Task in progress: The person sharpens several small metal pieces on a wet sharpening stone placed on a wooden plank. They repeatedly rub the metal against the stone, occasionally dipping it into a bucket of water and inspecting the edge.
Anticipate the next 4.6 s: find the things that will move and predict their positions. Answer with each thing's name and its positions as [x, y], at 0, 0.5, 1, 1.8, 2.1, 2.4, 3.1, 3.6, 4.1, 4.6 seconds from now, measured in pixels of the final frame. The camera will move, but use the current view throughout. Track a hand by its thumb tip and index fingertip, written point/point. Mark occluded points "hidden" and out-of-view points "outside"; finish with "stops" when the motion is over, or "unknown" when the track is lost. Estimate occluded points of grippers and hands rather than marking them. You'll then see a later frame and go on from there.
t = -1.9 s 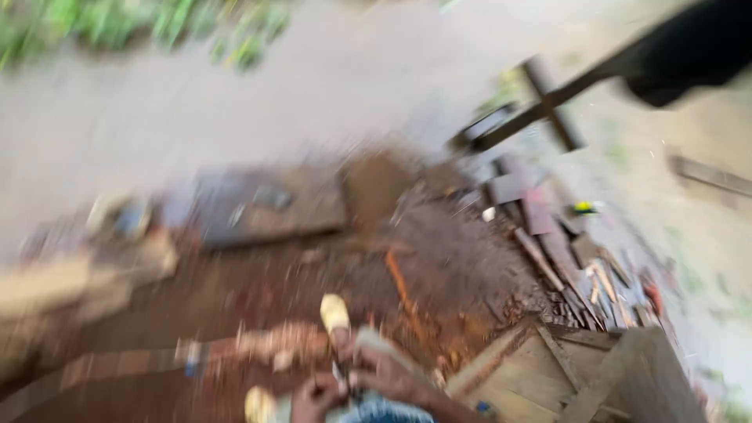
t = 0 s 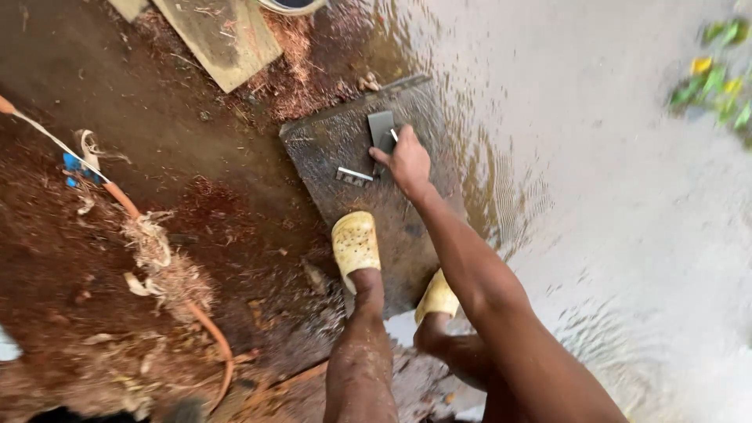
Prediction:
small slotted metal blade: [394, 135] hidden hidden [539, 111] [450, 131] [487, 109] [564, 63] [492, 101] [421, 138] hidden
rectangular grey sharpening stone: [381, 133] [381, 133] [388, 132] [425, 133] [428, 129] [498, 77] [550, 50] [418, 126] [412, 133] [412, 133]
small grey-green stone fragment: [378, 168] [407, 209] stops
right hand: [367, 155]/[398, 143] [390, 204]/[405, 197] [391, 161]/[406, 147] [544, 107]/[548, 102] [426, 139]/[456, 128] [487, 94]/[502, 92] [544, 57]/[553, 51] [409, 145]/[441, 127] [421, 149]/[425, 135] [424, 168]/[413, 149]

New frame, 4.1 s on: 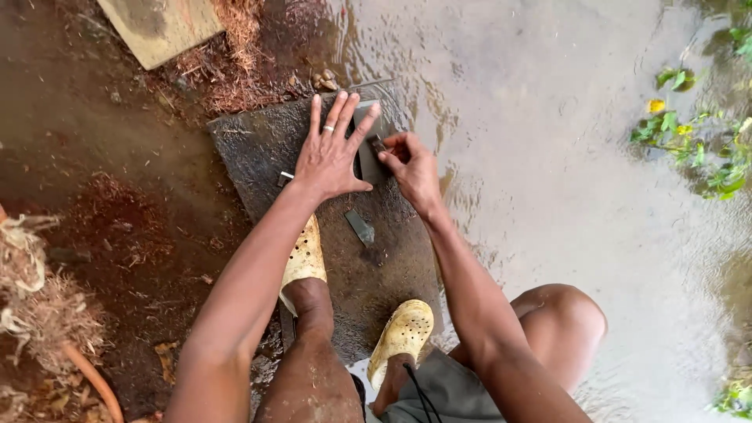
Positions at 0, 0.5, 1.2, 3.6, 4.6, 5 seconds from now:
small slotted metal blade: [378, 146] hidden hidden [377, 138] [457, 227] [547, 283]
left hand: [371, 190]/[378, 105] [327, 214]/[302, 189] [363, 187]/[353, 157] outside outside outside
right hand: [377, 157]/[383, 143] [380, 181]/[368, 158] [379, 181]/[360, 155] [382, 155]/[387, 148] [463, 260]/[489, 232] [536, 316]/[571, 280]

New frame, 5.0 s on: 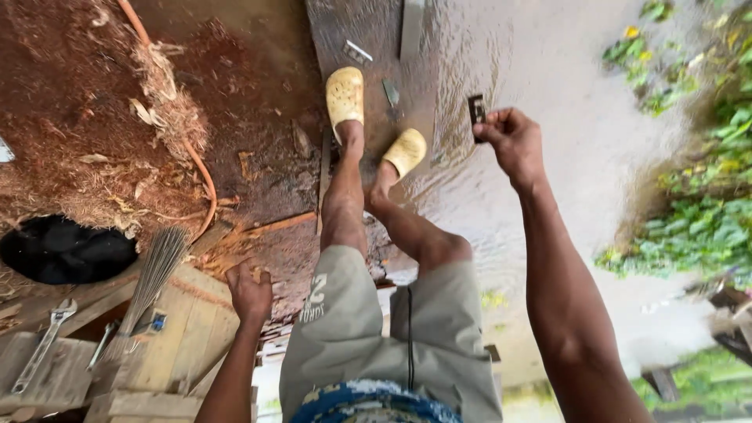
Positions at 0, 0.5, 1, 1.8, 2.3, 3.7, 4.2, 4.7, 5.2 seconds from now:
small slotted metal blade: [477, 116] [486, 134] [505, 133] [492, 190] [492, 206] [495, 216] [512, 238] [517, 234] [526, 211]
yellow clog: [404, 153] [404, 153] [404, 153] [406, 149] [470, 117] [555, 121] [495, 163] [406, 152] [406, 152]
left hand: [270, 268]/[258, 263] [269, 274]/[258, 262] [256, 265]/[251, 264] [403, 165]/[395, 170] [459, 126]/[461, 120] [552, 116]/[556, 116] [482, 169]/[481, 165] [400, 149]/[388, 141] [125, 101]/[82, 98]
right hand: [471, 126]/[485, 117] [480, 143]/[492, 138] [501, 140]/[514, 134] [488, 192]/[494, 193] [486, 208]/[491, 211] [494, 221]/[494, 221] [509, 242]/[512, 243] [514, 238]/[521, 238] [522, 217]/[532, 220]

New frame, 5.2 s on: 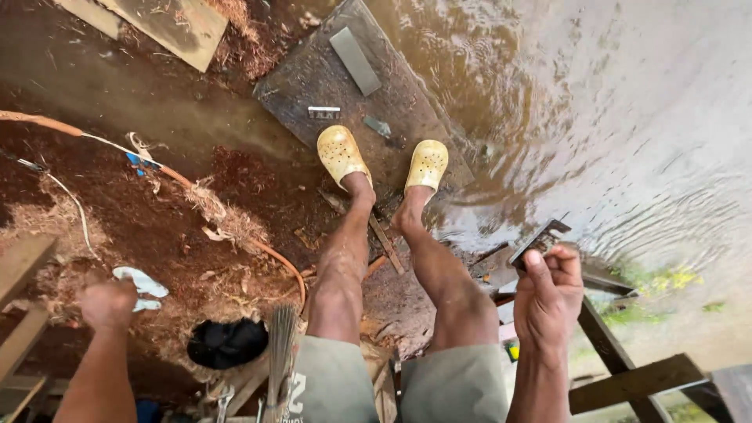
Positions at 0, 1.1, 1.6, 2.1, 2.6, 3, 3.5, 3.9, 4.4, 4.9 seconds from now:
small slotted metal blade: [539, 243] [371, 60] hidden hidden hidden hidden hidden hidden hidden [369, 82]
left hand: [138, 269]/[113, 279] [371, 96]/[348, 40] [375, 93]/[366, 85] [374, 89]/[370, 88] [372, 92]/[363, 87] stops
right hand: [534, 255]/[555, 253] [372, 70]/[372, 46] [374, 71]/[362, 62] [365, 64]/[362, 51] [362, 55]/[360, 48] [371, 54]/[356, 44] [353, 59]/[362, 47] [368, 63]/[364, 52] [361, 49]/[364, 38] [369, 83]/[362, 75]

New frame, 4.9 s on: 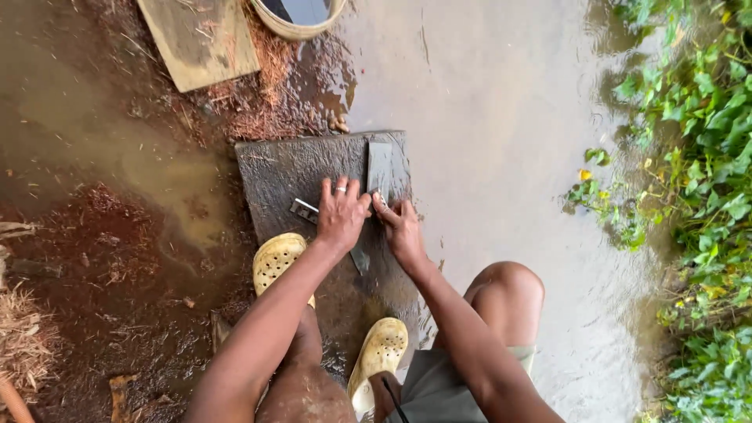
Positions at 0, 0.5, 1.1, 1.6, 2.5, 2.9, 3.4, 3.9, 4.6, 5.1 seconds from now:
small slotted metal blade: [381, 200] [381, 171] [381, 140] hidden hidden hidden hidden hidden hidden hidden
right hand: [381, 201]/[376, 189] [392, 170]/[377, 152] [392, 163]/[378, 148] [396, 193]/[375, 179] [386, 193]/[375, 173] [391, 190]/[377, 170] [391, 177]/[376, 158] [393, 166]/[380, 151] [388, 171]/[379, 150] [387, 188]/[376, 163]

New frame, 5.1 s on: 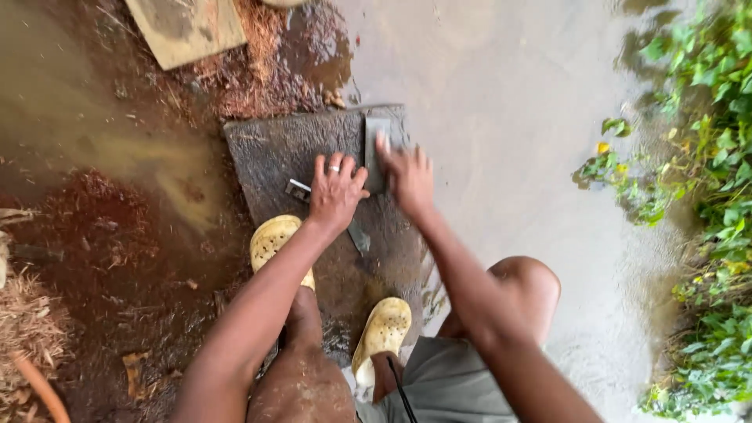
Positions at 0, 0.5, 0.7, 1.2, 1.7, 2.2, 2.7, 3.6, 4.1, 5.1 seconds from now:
right hand: [387, 173]/[374, 147] [389, 189]/[372, 168] [390, 157]/[377, 131] [387, 184]/[373, 162] [387, 163]/[375, 142] [392, 160]/[374, 141] [386, 184]/[366, 164] [388, 171]/[373, 150] [393, 165]/[378, 142] [390, 147]/[378, 126]

